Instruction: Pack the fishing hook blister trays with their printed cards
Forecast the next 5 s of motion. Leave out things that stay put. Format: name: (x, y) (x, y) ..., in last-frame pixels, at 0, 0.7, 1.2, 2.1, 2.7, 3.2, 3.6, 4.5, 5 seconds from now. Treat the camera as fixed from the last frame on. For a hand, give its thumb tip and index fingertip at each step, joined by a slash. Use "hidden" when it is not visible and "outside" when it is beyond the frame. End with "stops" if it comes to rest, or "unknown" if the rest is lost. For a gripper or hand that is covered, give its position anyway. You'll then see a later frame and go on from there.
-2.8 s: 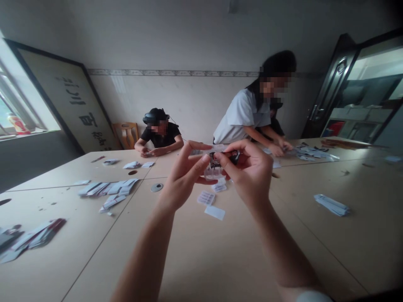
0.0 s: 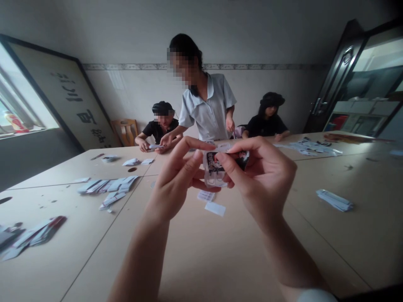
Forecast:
left hand: (206, 152)/(212, 152) (214, 157)/(211, 155) (213, 159)/(211, 156) (205, 153)/(211, 155) (210, 155)/(210, 155) (212, 155)/(210, 156) (213, 153)/(210, 155) (217, 156)/(213, 156) (218, 156)/(213, 157)

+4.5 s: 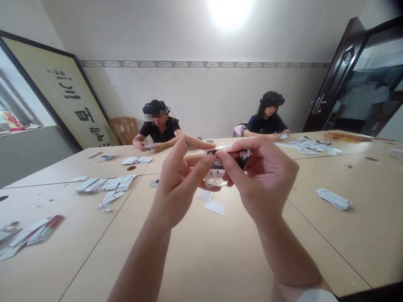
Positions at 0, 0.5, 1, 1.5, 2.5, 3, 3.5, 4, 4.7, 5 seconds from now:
clear fishing hook blister tray: (216, 171) (215, 172) (206, 161) (205, 158) (204, 160) (204, 161) (206, 160) (203, 158) stops
black and white printed card: (228, 158) (227, 156) (217, 148) (214, 147) (215, 147) (216, 148) (216, 147) (209, 146) (206, 146) (205, 147)
left hand: (218, 154)/(213, 154) (219, 154)/(213, 155) (209, 149)/(204, 149) (205, 147)/(201, 147) (208, 148)/(203, 148) (210, 150)/(205, 149) (208, 151)/(205, 150) (203, 150)/(200, 149) (198, 144)/(195, 144) (194, 144)/(192, 144)
right hand: (221, 155)/(229, 158) (220, 155)/(227, 156) (216, 146)/(218, 147) (212, 146)/(213, 144) (214, 146)/(222, 142) (215, 145)/(224, 142) (213, 144)/(226, 139) (210, 144)/(224, 137) (217, 141)/(220, 146) (218, 141)/(221, 147)

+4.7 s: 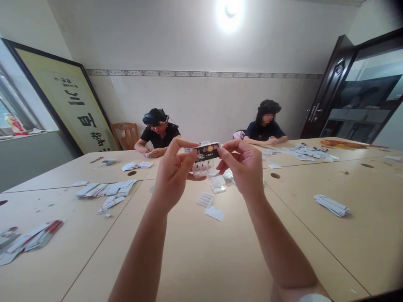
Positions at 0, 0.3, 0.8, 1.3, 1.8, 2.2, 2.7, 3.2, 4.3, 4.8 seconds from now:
clear fishing hook blister tray: (203, 164) (203, 164) (205, 165) (207, 165) (210, 165) (209, 163) (194, 158) (176, 180) (180, 174) (178, 174)
black and white printed card: (207, 153) (207, 153) (209, 154) (211, 155) (210, 156) (208, 154) (193, 151) (177, 178) (181, 173) (179, 173)
left hand: (200, 151)/(197, 151) (197, 151)/(195, 151) (200, 152)/(197, 153) (205, 154)/(200, 155) (203, 154)/(200, 154) (201, 153)/(198, 150) (186, 155)/(183, 146) (170, 175)/(167, 176) (182, 177)/(176, 175) (192, 174)/(187, 165)
right hand: (218, 148)/(220, 153) (219, 148)/(221, 153) (220, 148)/(222, 153) (221, 148)/(226, 154) (218, 147)/(222, 150) (218, 147)/(219, 147) (207, 156)/(203, 143) (215, 151)/(215, 143) (236, 143)/(235, 135) (247, 141)/(247, 133)

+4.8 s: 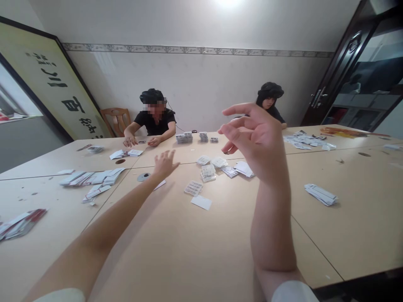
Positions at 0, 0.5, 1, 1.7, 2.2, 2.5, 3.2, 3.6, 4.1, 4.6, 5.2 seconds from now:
white card: (201, 202) (201, 199) (200, 195) (245, 168) stops
clear fishing hook blister tray: (193, 188) (193, 188) (193, 188) (194, 193) (196, 181) (209, 171) (208, 174) (206, 169) (199, 163) (193, 163) (197, 163)
clear fishing hook blister tray: (208, 174) (208, 174) (208, 174) (208, 174) (208, 174) (211, 175) (210, 177) (208, 172) (199, 166) stops
right hand: (223, 127)/(223, 117) (289, 124)/(296, 103) (201, 196)/(204, 192) (242, 165)/(245, 164) (224, 160)/(226, 155) (216, 160)/(219, 157) (210, 164)/(220, 158) (215, 162)/(221, 157) (215, 162)/(220, 157) (211, 155)/(215, 150) (196, 169)/(201, 157)

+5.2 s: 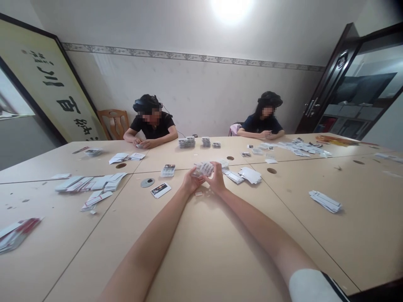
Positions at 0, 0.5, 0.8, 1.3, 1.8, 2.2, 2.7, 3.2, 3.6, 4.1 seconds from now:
clear fishing hook blister tray: (205, 169) (204, 171) (218, 162) (220, 161) (221, 165) stops
clear fishing hook blister tray: (203, 171) (202, 172) (201, 171) (198, 172) (200, 192) (198, 196) (198, 196) (198, 196) hidden hidden
black and white printed card: (161, 190) (161, 190) (161, 190) (161, 190) (161, 190) (163, 190) (163, 190) (177, 191) (180, 192) (179, 196)
left hand: (197, 165)/(203, 166) (198, 163)/(204, 166) (196, 164)/(203, 166) (198, 165)/(203, 168) (199, 182)/(199, 179) (165, 193)/(162, 188) (164, 192)/(161, 189) (175, 194)/(175, 186) (180, 197)/(181, 189) (182, 197)/(181, 195)
right hand: (203, 174)/(209, 162) (202, 174)/(205, 167) (214, 163)/(219, 157) (216, 163)/(223, 155) (216, 169)/(216, 161) (212, 178)/(210, 174) (211, 178)/(208, 176) (184, 194)/(185, 183) (183, 195)/(184, 194) (181, 198)/(181, 197)

